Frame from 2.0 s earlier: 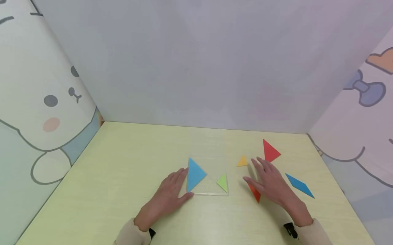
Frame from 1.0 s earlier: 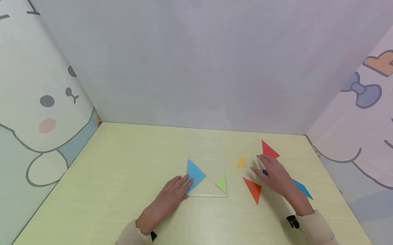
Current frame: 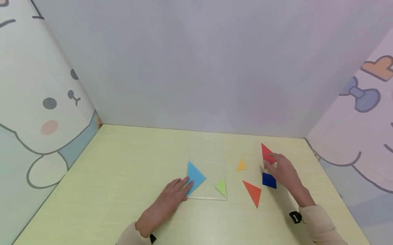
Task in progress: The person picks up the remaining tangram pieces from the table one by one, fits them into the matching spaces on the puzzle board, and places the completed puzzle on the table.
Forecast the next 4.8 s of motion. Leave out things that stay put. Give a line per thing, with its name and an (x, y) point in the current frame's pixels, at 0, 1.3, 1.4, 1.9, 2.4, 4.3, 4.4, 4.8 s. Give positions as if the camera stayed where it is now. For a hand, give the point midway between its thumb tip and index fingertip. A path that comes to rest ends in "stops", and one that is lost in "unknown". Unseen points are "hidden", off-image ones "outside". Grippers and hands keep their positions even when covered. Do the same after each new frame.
large red triangle tangram piece: (268, 154) (268, 156) (268, 155) (268, 155) (267, 156) (260, 157) (259, 158) (253, 160)
right hand: (269, 162) (274, 161) (273, 162) (273, 161) (273, 160) (266, 152) (264, 153) (257, 155)

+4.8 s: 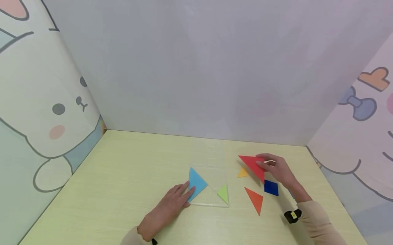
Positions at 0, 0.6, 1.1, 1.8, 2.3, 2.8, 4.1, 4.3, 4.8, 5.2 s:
large red triangle tangram piece: (255, 165) (246, 169) (240, 172) (230, 179) (225, 185) (220, 191) (210, 196) stops
right hand: (259, 161) (250, 165) (242, 169) (231, 175) (225, 181) (219, 187) (208, 192) stops

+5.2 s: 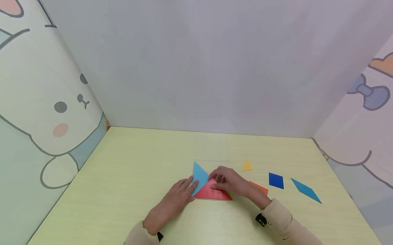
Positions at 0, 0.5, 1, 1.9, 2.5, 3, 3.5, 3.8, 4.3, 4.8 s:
right hand: (211, 187) (212, 187) (212, 188) (213, 189) (226, 184) (236, 181) (246, 182) (253, 182) (266, 183) (275, 183)

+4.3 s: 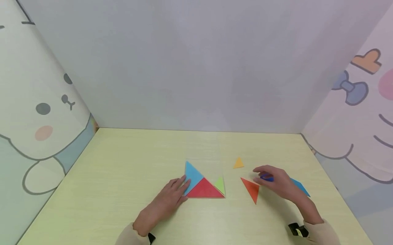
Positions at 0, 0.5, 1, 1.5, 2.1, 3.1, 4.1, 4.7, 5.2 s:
blue parallelogram tangram piece: (299, 186) (299, 186) (299, 186) (299, 186) (299, 186) (293, 182) (294, 186) (293, 186) (291, 185)
right hand: (256, 179) (266, 179) (276, 179) (282, 179) (290, 180) (293, 183) (293, 183) (294, 181) (293, 180)

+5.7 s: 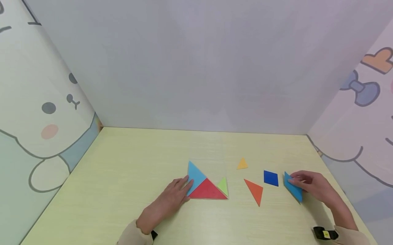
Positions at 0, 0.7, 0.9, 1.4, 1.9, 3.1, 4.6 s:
blue parallelogram tangram piece: (294, 187) (283, 183) (280, 181) (274, 179) (268, 176) (253, 172) (233, 168)
right hand: (293, 181) (282, 177) (279, 175) (273, 173) (266, 172) (251, 168) (229, 164)

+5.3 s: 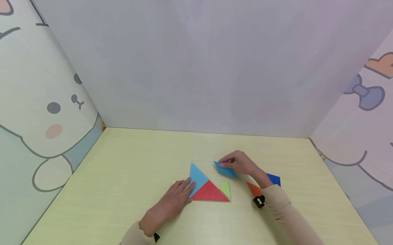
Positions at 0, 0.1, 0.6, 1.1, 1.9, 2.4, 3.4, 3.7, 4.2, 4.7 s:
blue parallelogram tangram piece: (225, 170) (224, 170) (217, 170) (213, 171) (207, 168) (206, 168) stops
right hand: (221, 167) (220, 166) (213, 167) (208, 167) (201, 166) stops

